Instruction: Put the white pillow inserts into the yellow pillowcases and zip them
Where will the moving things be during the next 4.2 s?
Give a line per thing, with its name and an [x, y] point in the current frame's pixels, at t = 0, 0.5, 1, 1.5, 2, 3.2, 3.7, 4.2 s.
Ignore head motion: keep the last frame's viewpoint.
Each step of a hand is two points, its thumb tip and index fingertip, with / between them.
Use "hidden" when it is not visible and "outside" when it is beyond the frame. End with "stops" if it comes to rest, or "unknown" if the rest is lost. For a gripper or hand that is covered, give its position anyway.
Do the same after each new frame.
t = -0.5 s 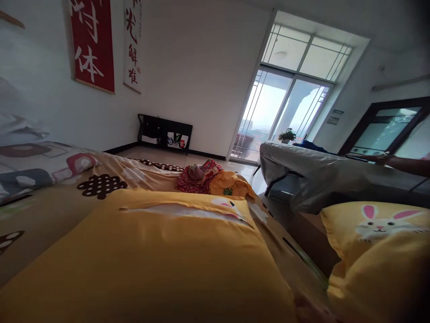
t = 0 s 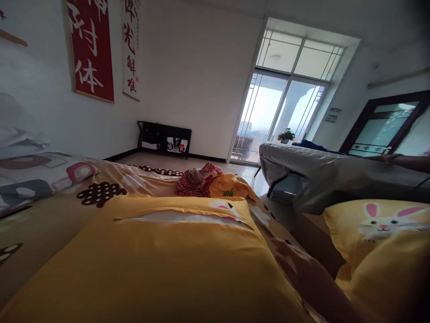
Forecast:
yellow rabbit pillowcase with white insert: [171, 258] [171, 258] [171, 258] [167, 250] [166, 249] [161, 248] [163, 253] [164, 248]
right hand: [276, 255]/[269, 243] [225, 254]/[219, 231] [217, 243]/[210, 230] [129, 235]/[127, 237] [125, 227]/[119, 224] [114, 226]/[120, 228] [122, 221]/[127, 224] unknown

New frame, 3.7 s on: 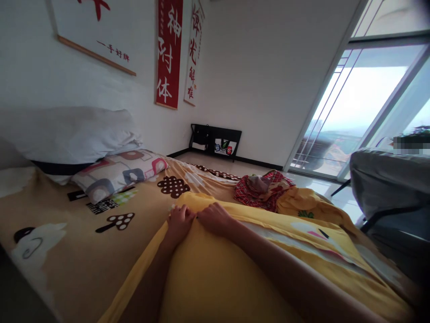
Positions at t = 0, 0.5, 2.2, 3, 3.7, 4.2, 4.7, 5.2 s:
yellow rabbit pillowcase with white insert: [239, 265] [239, 259] [246, 263] [276, 289] [278, 301] [289, 299] [278, 296] [274, 294]
left hand: [192, 213]/[189, 216] [190, 211]/[189, 215] [206, 213]/[206, 217] [209, 223]/[211, 230] [213, 260]/[210, 267] [273, 313]/[283, 303] [272, 294]/[262, 311] [274, 294]/[264, 308]

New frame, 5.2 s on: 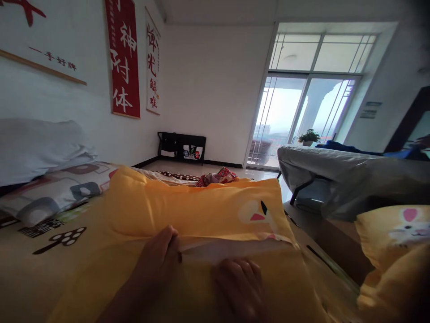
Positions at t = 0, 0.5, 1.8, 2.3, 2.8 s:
yellow rabbit pillowcase with white insert: [198, 249] [200, 248] [206, 246] [195, 241] [196, 241]
left hand: [178, 237]/[175, 249] [176, 236]/[174, 247] [188, 232]/[191, 232] [249, 247]/[252, 256] [241, 243]/[242, 251]
right hand: [225, 280]/[215, 278] [200, 268]/[195, 274] [260, 246]/[258, 251] [272, 264]/[263, 266] [287, 268]/[284, 271]

